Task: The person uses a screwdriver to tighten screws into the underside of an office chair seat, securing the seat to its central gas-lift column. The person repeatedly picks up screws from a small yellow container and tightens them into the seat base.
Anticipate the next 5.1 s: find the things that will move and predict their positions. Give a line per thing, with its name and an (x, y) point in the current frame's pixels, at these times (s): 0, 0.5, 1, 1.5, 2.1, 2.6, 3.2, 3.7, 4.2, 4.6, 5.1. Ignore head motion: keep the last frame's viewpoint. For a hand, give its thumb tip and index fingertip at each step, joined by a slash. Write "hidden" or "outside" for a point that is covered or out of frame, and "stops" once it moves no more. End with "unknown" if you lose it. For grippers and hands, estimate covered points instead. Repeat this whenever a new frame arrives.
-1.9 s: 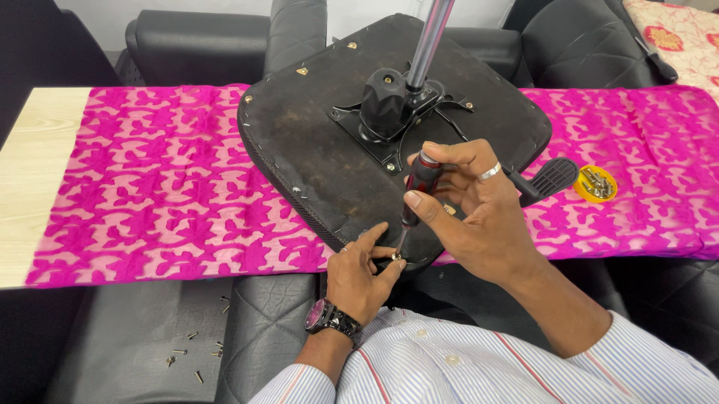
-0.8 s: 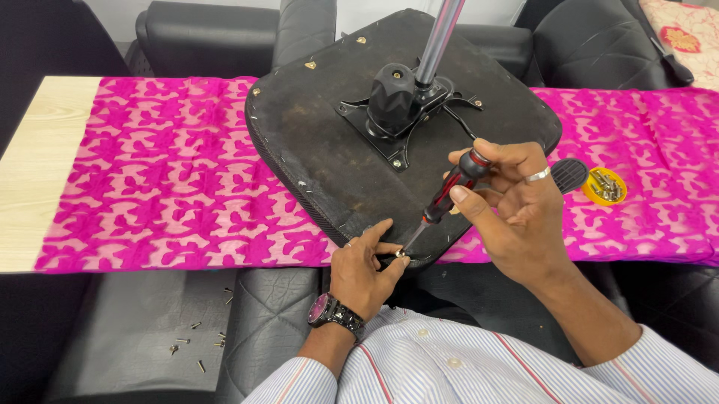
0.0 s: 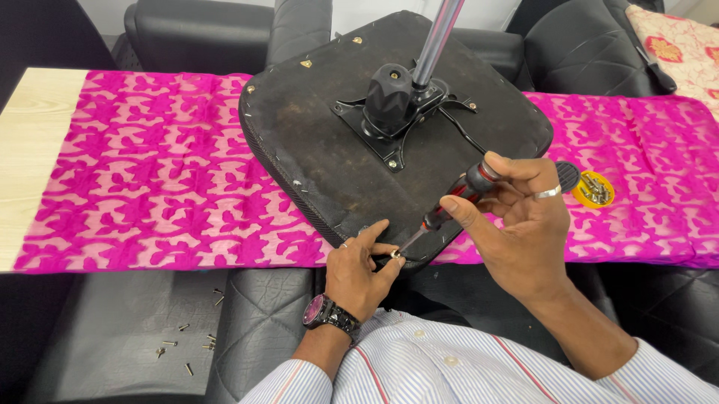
red and black screwdriver: (454, 202) (446, 204) (444, 204) (437, 199) (429, 198) (433, 196) (439, 203) (435, 203) (436, 202) (438, 202) (429, 199)
right hand: (456, 204)/(489, 164) (442, 214)/(479, 173) (437, 211)/(473, 171) (430, 210)/(461, 166) (435, 208)/(455, 167) (440, 202)/(460, 166) (428, 207)/(463, 168) (427, 210)/(460, 169) (442, 206)/(466, 168) (435, 205)/(463, 165) (424, 210)/(448, 166)

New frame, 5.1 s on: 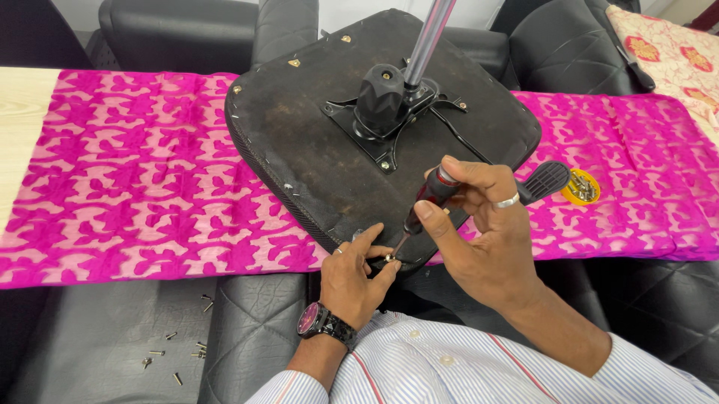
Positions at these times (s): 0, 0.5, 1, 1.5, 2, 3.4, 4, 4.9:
right hand: (421, 214)/(445, 170) (420, 209)/(440, 163) (424, 203)/(451, 155) (415, 210)/(442, 159) (416, 204)/(443, 156) (416, 203)/(442, 158) (422, 203)/(449, 159) (425, 204)/(454, 165)

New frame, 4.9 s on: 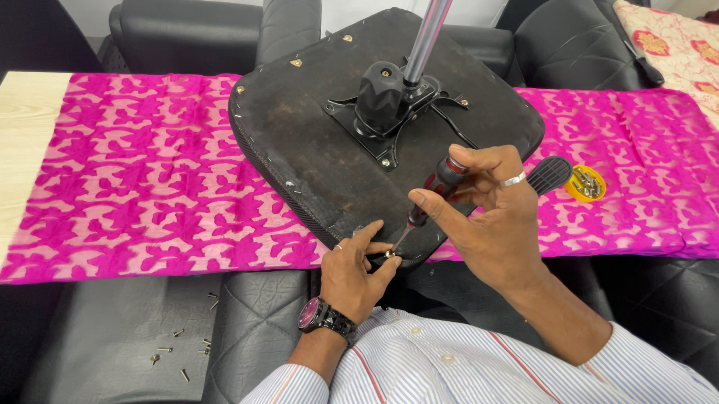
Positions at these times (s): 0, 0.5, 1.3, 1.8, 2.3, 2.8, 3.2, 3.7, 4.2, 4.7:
right hand: (424, 198)/(453, 158) (425, 199)/(453, 157) (423, 198)/(450, 158) (427, 198)/(452, 154) (425, 201)/(448, 157) (425, 200)/(446, 154) (423, 200)/(442, 154) (416, 198)/(435, 152) (415, 196)/(437, 151) (420, 195)/(446, 155)

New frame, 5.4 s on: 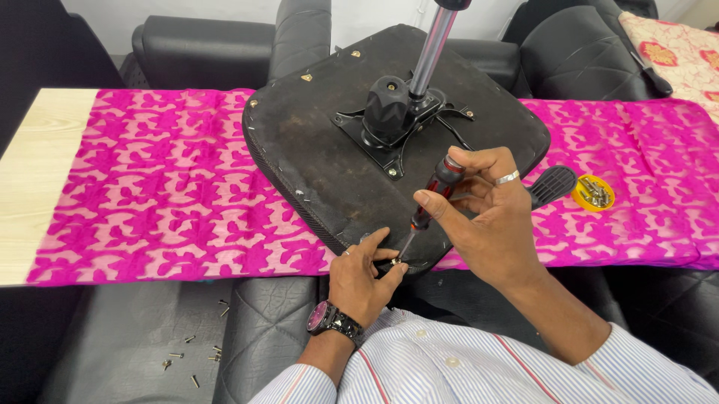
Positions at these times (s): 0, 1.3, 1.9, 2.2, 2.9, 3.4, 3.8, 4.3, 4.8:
left hand: (402, 269)/(385, 229) (403, 269)/(387, 230) (402, 268)/(385, 229) (402, 268)/(386, 228) (400, 270)/(384, 230) (399, 271)/(387, 236) (394, 270)/(387, 258) stops
right hand: (424, 198)/(451, 162) (424, 209)/(446, 170) (417, 217)/(440, 178) (424, 214)/(445, 175) (425, 211)/(448, 172) (418, 215)/(448, 177) (424, 215)/(447, 176) stops

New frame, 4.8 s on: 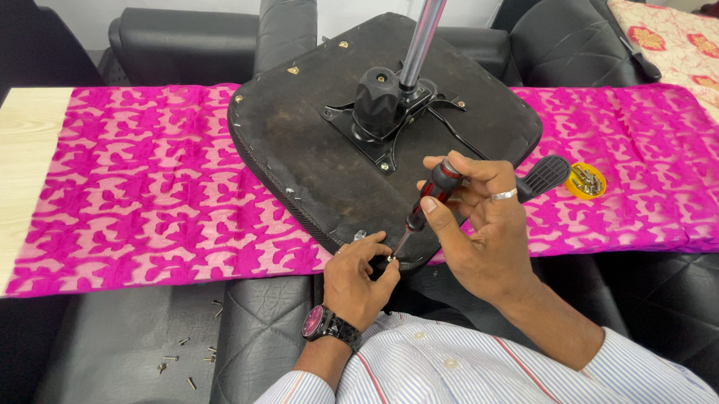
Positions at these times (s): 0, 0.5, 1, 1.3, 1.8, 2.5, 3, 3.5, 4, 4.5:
right hand: (427, 207)/(450, 166) (424, 209)/(444, 166) (427, 207)/(445, 166) (413, 213)/(432, 173) (420, 209)/(441, 168) (418, 203)/(434, 159) stops

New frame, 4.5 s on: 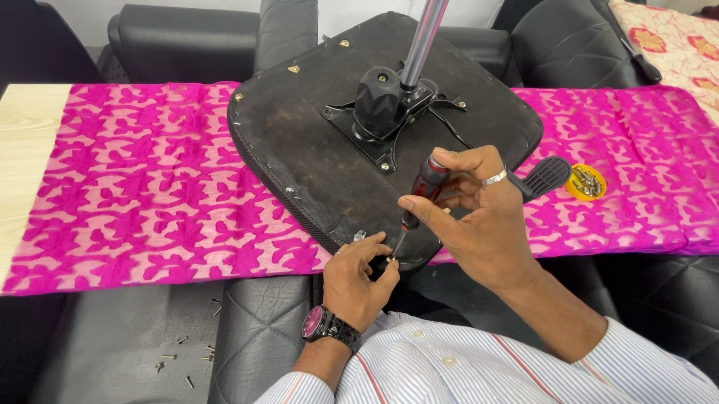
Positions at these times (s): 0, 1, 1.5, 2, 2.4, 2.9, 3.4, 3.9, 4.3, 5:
right hand: (413, 203)/(439, 161) (419, 201)/(436, 161) (415, 205)/(435, 165) (420, 197)/(439, 161) (420, 200)/(442, 161) (411, 206)/(433, 165) (414, 203)/(435, 163) (425, 197)/(446, 162) (426, 194)/(441, 157) (424, 191)/(436, 157)

